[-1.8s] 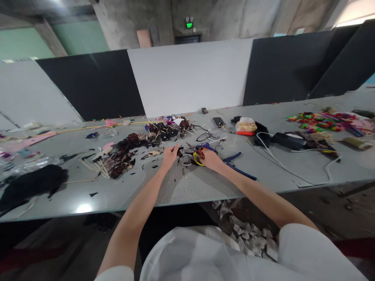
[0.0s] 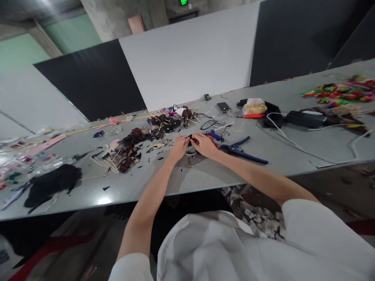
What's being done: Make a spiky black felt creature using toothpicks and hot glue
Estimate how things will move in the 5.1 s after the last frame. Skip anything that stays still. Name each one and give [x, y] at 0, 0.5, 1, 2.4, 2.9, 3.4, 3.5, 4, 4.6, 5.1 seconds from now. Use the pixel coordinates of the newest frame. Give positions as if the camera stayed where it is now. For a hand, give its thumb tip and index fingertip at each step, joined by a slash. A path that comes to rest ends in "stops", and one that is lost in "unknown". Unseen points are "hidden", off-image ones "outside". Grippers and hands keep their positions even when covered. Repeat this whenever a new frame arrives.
black felt circle: [190, 139] [189, 139] [188, 141] [189, 142] [171, 141] [182, 142] [183, 142] [186, 143] stops
left hand: [191, 138]/[192, 144] [182, 132]/[184, 143] [191, 138]/[190, 141] [186, 137]/[180, 146] [165, 131]/[167, 142] unknown
right hand: [191, 140]/[191, 142] [193, 137]/[194, 140] [193, 137]/[194, 140] [193, 137]/[195, 141] [187, 156]/[187, 152] [189, 143]/[189, 146] [189, 141]/[190, 147] [190, 143]/[194, 147] stops

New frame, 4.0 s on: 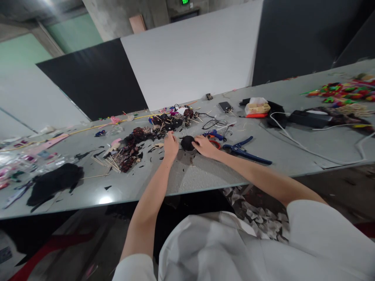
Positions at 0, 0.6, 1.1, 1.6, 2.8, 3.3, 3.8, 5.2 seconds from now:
small clear bag of toothpicks: [159, 145] hidden hidden hidden hidden [161, 141] [161, 141] [157, 137]
left hand: [176, 139]/[175, 134] [165, 145]/[165, 143] [166, 144]/[166, 145] [161, 144]/[160, 140] unknown

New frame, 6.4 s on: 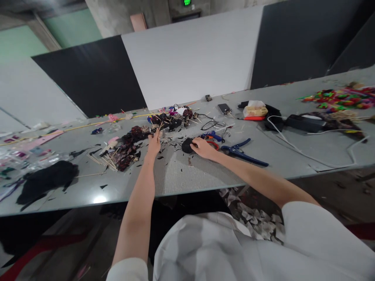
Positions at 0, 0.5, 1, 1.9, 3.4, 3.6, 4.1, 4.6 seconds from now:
small clear bag of toothpicks: [158, 133] [160, 139] [162, 140] hidden hidden hidden hidden [159, 139]
left hand: [159, 139]/[158, 130] [164, 146]/[160, 134] [163, 145]/[164, 137] [171, 144]/[172, 144] [166, 144]/[166, 145] [164, 144]/[165, 145] [162, 141]/[164, 142] [159, 139]/[162, 139]

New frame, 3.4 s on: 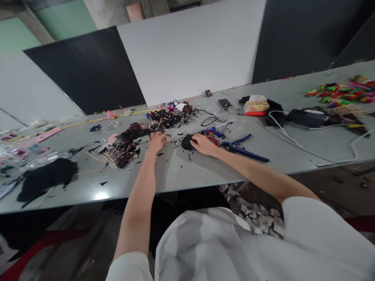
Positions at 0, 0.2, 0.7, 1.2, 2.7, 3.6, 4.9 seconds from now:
small clear bag of toothpicks: hidden hidden hidden [159, 135] [155, 137] [147, 138] [147, 138]
left hand: [166, 141]/[166, 142] [163, 140]/[165, 142] [162, 137]/[164, 139] [159, 135]/[162, 135] [154, 139]/[158, 137] [165, 142]/[170, 136] [175, 140]/[185, 129]
right hand: [190, 141]/[195, 145] [191, 141]/[195, 145] [190, 141]/[195, 145] [190, 142]/[194, 145] [190, 142]/[194, 146] [190, 142]/[194, 146] [207, 125]/[208, 126]

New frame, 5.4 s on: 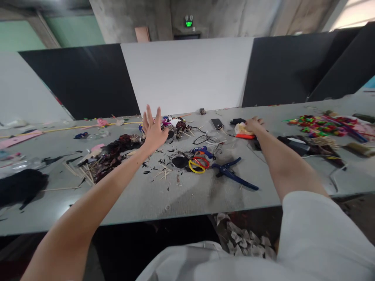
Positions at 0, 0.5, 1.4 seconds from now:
white paper tissue: [254, 112] [263, 100] [188, 257]
left hand: [168, 128]/[161, 107] [164, 129]/[158, 111] [185, 227]/[188, 218]

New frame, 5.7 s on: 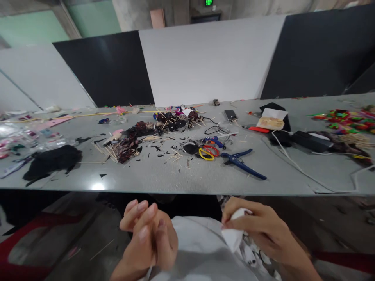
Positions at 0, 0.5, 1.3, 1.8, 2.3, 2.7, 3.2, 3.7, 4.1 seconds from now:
right hand: [240, 223]/[225, 231] [242, 216]/[238, 218] [203, 155]/[202, 161] [197, 150]/[194, 149] [197, 152]/[192, 149] [201, 153]/[195, 149] [202, 151]/[200, 153] [196, 155]/[195, 151] [195, 155]/[196, 155]

